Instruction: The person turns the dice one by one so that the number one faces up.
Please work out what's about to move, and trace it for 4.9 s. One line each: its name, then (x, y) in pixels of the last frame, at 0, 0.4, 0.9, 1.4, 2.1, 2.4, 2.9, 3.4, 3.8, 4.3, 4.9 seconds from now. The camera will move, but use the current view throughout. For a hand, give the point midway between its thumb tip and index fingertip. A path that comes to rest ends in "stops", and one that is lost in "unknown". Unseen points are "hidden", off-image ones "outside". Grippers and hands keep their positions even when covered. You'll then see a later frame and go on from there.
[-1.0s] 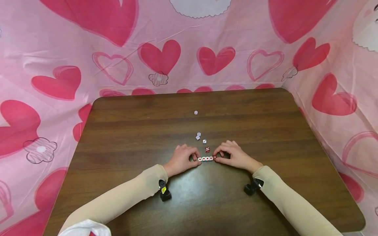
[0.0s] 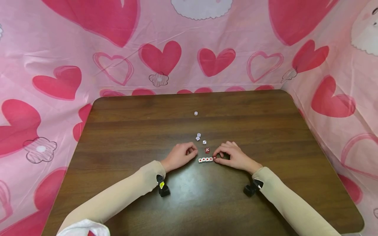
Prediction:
white die: (197, 138) (197, 138) (196, 138) (194, 138) (194, 139) (194, 140) (194, 139) (193, 140) (193, 149) (194, 158) (196, 160)
left hand: (198, 154) (196, 143) (198, 139) (195, 140) (195, 141) (195, 142) (195, 142) (194, 143) (193, 152) (194, 161) (197, 164)

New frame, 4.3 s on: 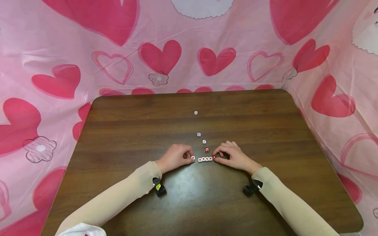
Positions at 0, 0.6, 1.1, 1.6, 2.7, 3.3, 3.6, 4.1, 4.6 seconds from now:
left hand: (193, 161) (196, 164) (197, 162) (197, 162) (197, 137) (198, 136) (198, 137) (197, 137) (195, 140)

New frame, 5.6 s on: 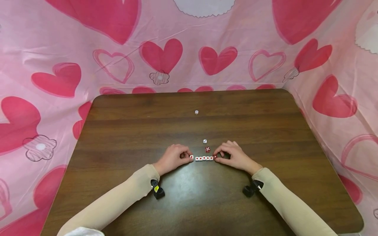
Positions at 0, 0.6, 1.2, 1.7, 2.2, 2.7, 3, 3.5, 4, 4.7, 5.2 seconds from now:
right hand: (215, 160) (215, 160) (215, 145) (206, 118) (195, 112) (199, 113) stops

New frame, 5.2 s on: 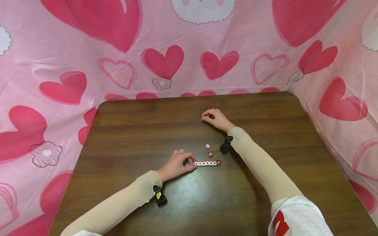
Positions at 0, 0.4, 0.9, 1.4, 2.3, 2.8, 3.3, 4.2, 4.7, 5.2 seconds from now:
white die: (203, 118) (204, 117) (205, 119) (209, 130) (218, 144) (223, 155) (225, 162) stops
right hand: (202, 118) (202, 118) (205, 121) (209, 132) (218, 148) (224, 159) (226, 165) stops

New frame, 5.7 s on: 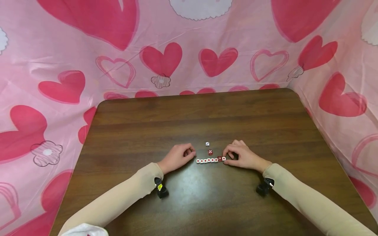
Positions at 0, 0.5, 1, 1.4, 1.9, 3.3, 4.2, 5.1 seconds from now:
white die: (207, 144) (207, 144) (206, 143) (203, 142) (201, 141) (199, 143) (193, 159) (194, 160)
left hand: (196, 155) (205, 144) (208, 145) (205, 144) (204, 143) (199, 145) (194, 163) (193, 165)

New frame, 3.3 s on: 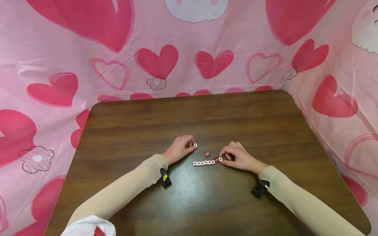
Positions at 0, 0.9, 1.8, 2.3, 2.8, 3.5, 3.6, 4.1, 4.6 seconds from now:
white die: (196, 145) (190, 161) stops
red die: (207, 154) (207, 154) (207, 154) (207, 154) (207, 153) (224, 139) (224, 139) (222, 141) (221, 141)
left hand: (196, 148) (191, 165) stops
right hand: (221, 162) (221, 163) (221, 163) (216, 156) (207, 155) (225, 140) (225, 141) (224, 142) (221, 143)

